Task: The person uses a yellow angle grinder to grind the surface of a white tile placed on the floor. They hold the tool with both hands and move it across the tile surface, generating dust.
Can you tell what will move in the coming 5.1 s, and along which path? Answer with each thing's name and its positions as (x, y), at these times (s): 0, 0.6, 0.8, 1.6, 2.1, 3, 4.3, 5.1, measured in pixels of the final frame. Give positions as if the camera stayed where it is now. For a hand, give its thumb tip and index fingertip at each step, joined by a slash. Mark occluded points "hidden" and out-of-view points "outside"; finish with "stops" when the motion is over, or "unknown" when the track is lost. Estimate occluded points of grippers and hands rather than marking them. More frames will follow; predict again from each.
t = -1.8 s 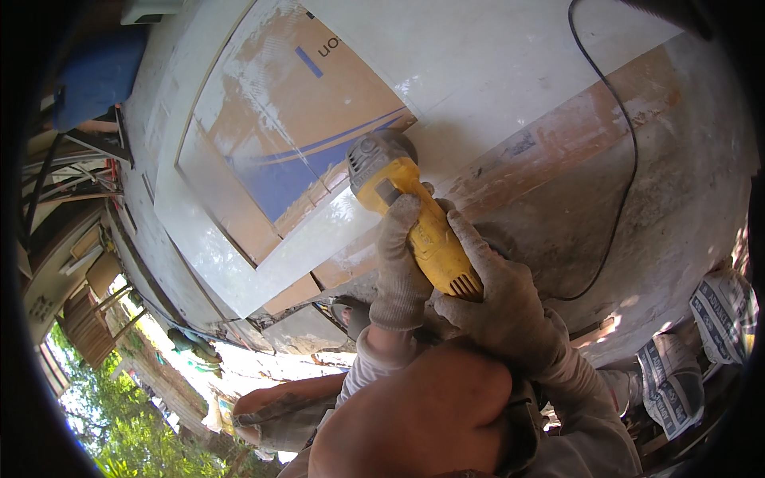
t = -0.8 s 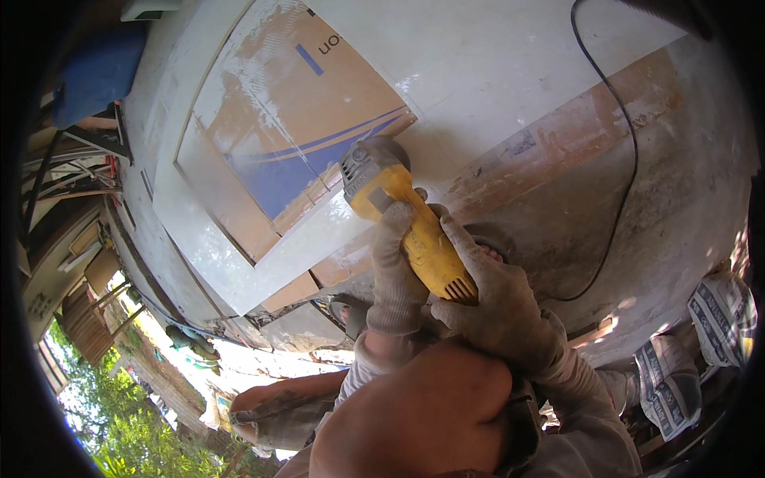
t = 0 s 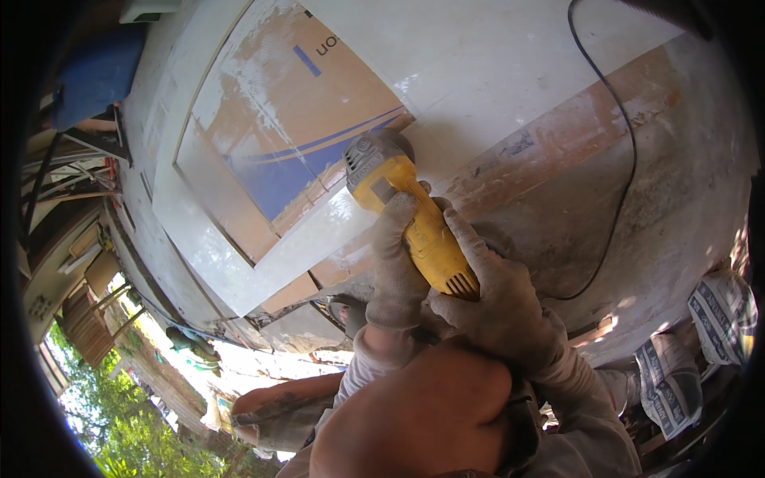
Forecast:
yellow angle grinder: (414, 212) (420, 208) (413, 213) (407, 217) (403, 249) (524, 193) (501, 195) (501, 194)
left hand: (401, 200)/(420, 187) (407, 192)/(426, 182) (400, 199)/(421, 186) (388, 205)/(420, 190) (396, 253)/(414, 223) (531, 189)/(535, 170) (502, 189)/(507, 170) (501, 184)/(511, 173)
right hand: (445, 294)/(456, 215) (444, 297)/(462, 199) (443, 297)/(456, 205) (445, 299)/(453, 215) (459, 326)/(451, 240) (549, 302)/(575, 200) (522, 302)/(543, 203) (518, 295)/(543, 201)

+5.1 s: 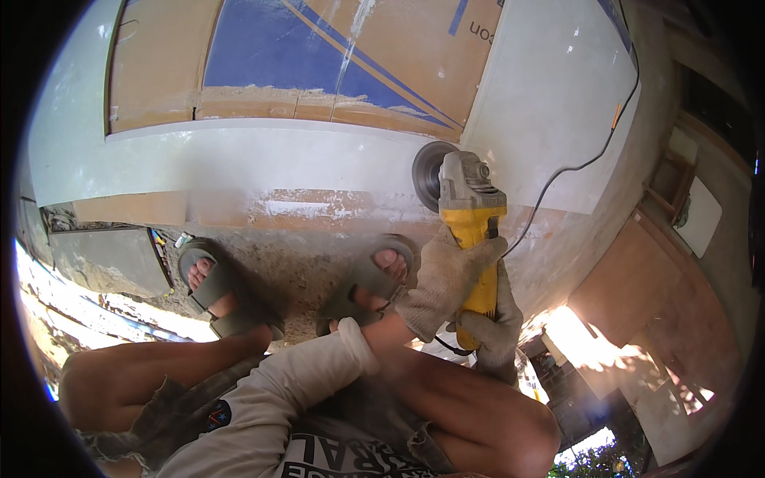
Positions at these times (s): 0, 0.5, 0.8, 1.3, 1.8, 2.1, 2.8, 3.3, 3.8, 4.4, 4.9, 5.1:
yellow angle grinder: (473, 239) (471, 235) (465, 230) (479, 257) (471, 245) (471, 244) (468, 236) (465, 228) (473, 250) (468, 242) stops
left hand: (495, 240)/(489, 231) (494, 235)/(488, 229) (492, 231)/(483, 220) (503, 266)/(494, 248) (496, 252)/(487, 235) (496, 249)/(485, 233) (492, 248)/(485, 232) (489, 236)/(483, 226) (495, 262)/(485, 243) (492, 253)/(482, 235) stops
right hand: (461, 313)/(485, 256) (458, 310)/(484, 249) (455, 307)/(480, 246) (460, 337)/(488, 274) (458, 321)/(483, 262) (457, 319)/(481, 260) (452, 311)/(478, 258) (450, 306)/(476, 249) (454, 325)/(482, 268) (452, 316)/(478, 263) stops

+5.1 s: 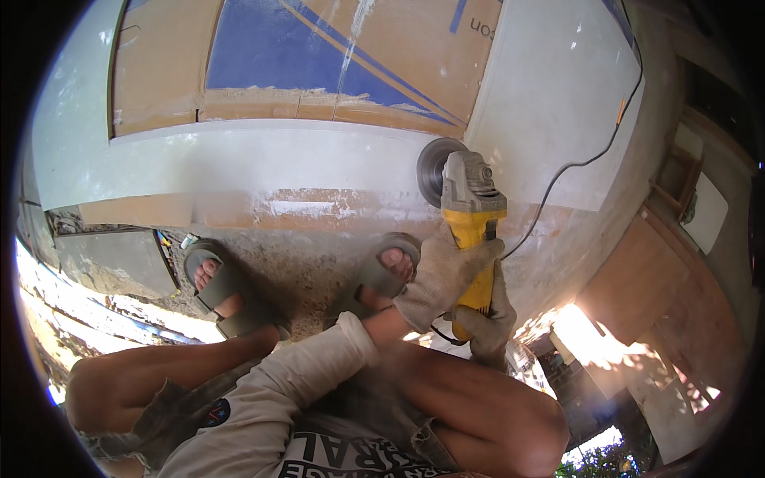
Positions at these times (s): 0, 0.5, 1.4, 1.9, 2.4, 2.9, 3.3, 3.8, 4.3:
yellow angle grinder: (472, 235) (462, 234) (415, 253) (402, 229) (408, 224) (432, 218) (430, 207) (419, 205) (398, 207)
left hand: (497, 250)/(486, 232) (488, 245)/(481, 228) (437, 271)/(430, 246) (411, 231)/(400, 207) (425, 235)/(409, 206) (446, 225)/(433, 206) (450, 211)/(434, 193) (437, 208)/(422, 190) (405, 205)/(394, 187)
right hand: (457, 310)/(485, 256) (450, 308)/(486, 248) (409, 326)/(437, 263) (398, 309)/(433, 238) (407, 307)/(435, 238) (418, 293)/(453, 233) (415, 285)/(442, 228) (402, 284)/(438, 225) (389, 291)/(427, 223)

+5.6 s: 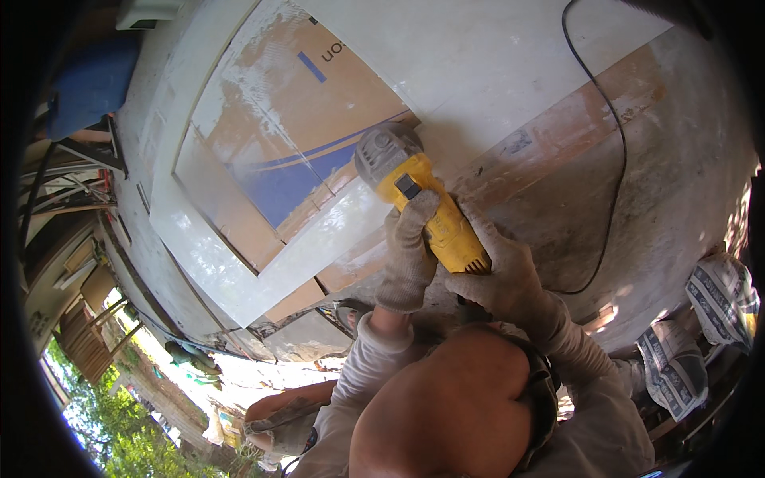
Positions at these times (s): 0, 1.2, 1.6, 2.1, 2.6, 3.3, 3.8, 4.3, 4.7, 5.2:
yellow angle grinder: (423, 201) (379, 248) (416, 214) (431, 200) (430, 199) (404, 220) (407, 216) (430, 201) (408, 215) (333, 247)
left hand: (425, 198)/(437, 182) (380, 240)/(391, 217) (420, 209)/(430, 192) (430, 193)/(442, 179) (430, 191)/(441, 179) (401, 213)/(415, 200) (407, 211)/(419, 194) (430, 196)/(440, 180) (411, 210)/(425, 196) (314, 245)/(337, 210)
right hand: (449, 270)/(461, 197) (423, 304)/(415, 229) (449, 284)/(455, 209) (459, 272)/(470, 193) (458, 273)/(469, 194) (436, 288)/(438, 214) (439, 287)/(445, 212) (455, 275)/(466, 200) (439, 284)/(447, 210) (390, 300)/(367, 219)

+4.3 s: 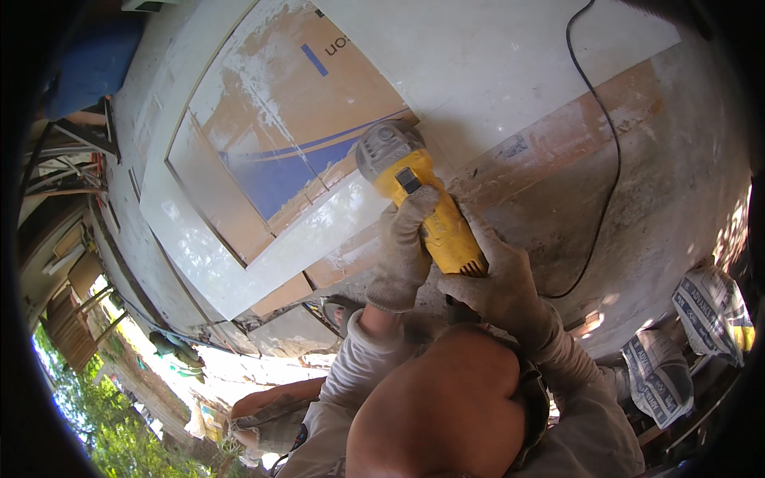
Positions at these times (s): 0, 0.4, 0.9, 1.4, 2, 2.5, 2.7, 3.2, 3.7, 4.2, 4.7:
yellow angle grinder: (424, 200) (402, 213) (325, 241) (567, 265) (522, 234) (516, 227) (509, 225) (491, 220) (511, 224) (433, 238) (385, 222)
left hand: (425, 194)/(435, 180) (406, 208)/(420, 195) (307, 238)/(330, 204) (582, 325)/(591, 231) (545, 249)/(550, 213) (530, 223)/(533, 206) (519, 220)/(526, 210) (503, 214)/(505, 195) (528, 229)/(524, 207) (432, 219)/(444, 207) (367, 203)/(391, 184)
right hand: (446, 274)/(461, 200) (430, 283)/(441, 209) (381, 297)/(361, 214) (536, 343)/(566, 246) (507, 302)/(513, 238) (514, 284)/(512, 224) (508, 283)/(509, 217) (504, 293)/(524, 210) (517, 326)/(558, 243) (456, 318)/(486, 235) (411, 297)/(433, 220)

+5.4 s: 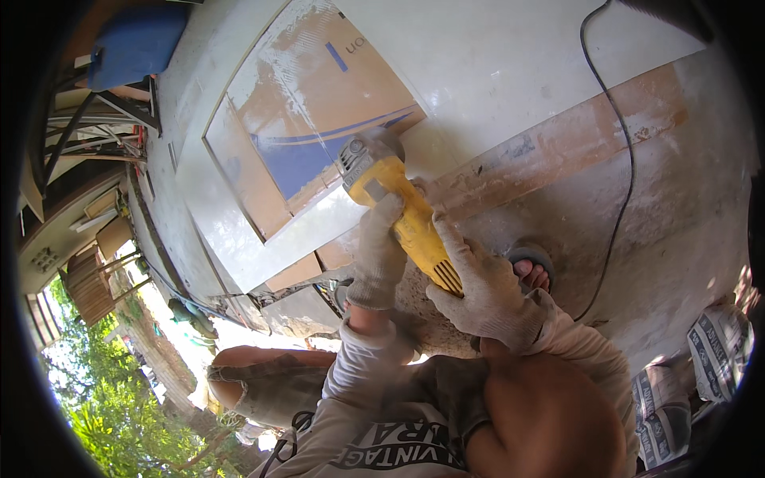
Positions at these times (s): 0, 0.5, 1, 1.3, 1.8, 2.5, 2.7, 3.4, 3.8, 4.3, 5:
yellow angle grinder: (400, 213) (413, 205) (421, 196) (422, 195) (414, 199) (402, 202) (399, 205) (349, 241) (344, 256) (394, 219) (423, 194)
left hand: (390, 197)/(403, 177) (406, 189)/(428, 182) (410, 179)/(429, 178) unknown
right hand: (434, 288)/(445, 212) (447, 286)/(458, 207) (448, 277)/(464, 196) (447, 275)/(464, 198) (439, 276)/(455, 200) (430, 279)/(443, 203) (428, 280)/(439, 205) (393, 299)/(378, 230) (390, 303)/(368, 242) (426, 291)/(427, 216) (445, 274)/(464, 195)

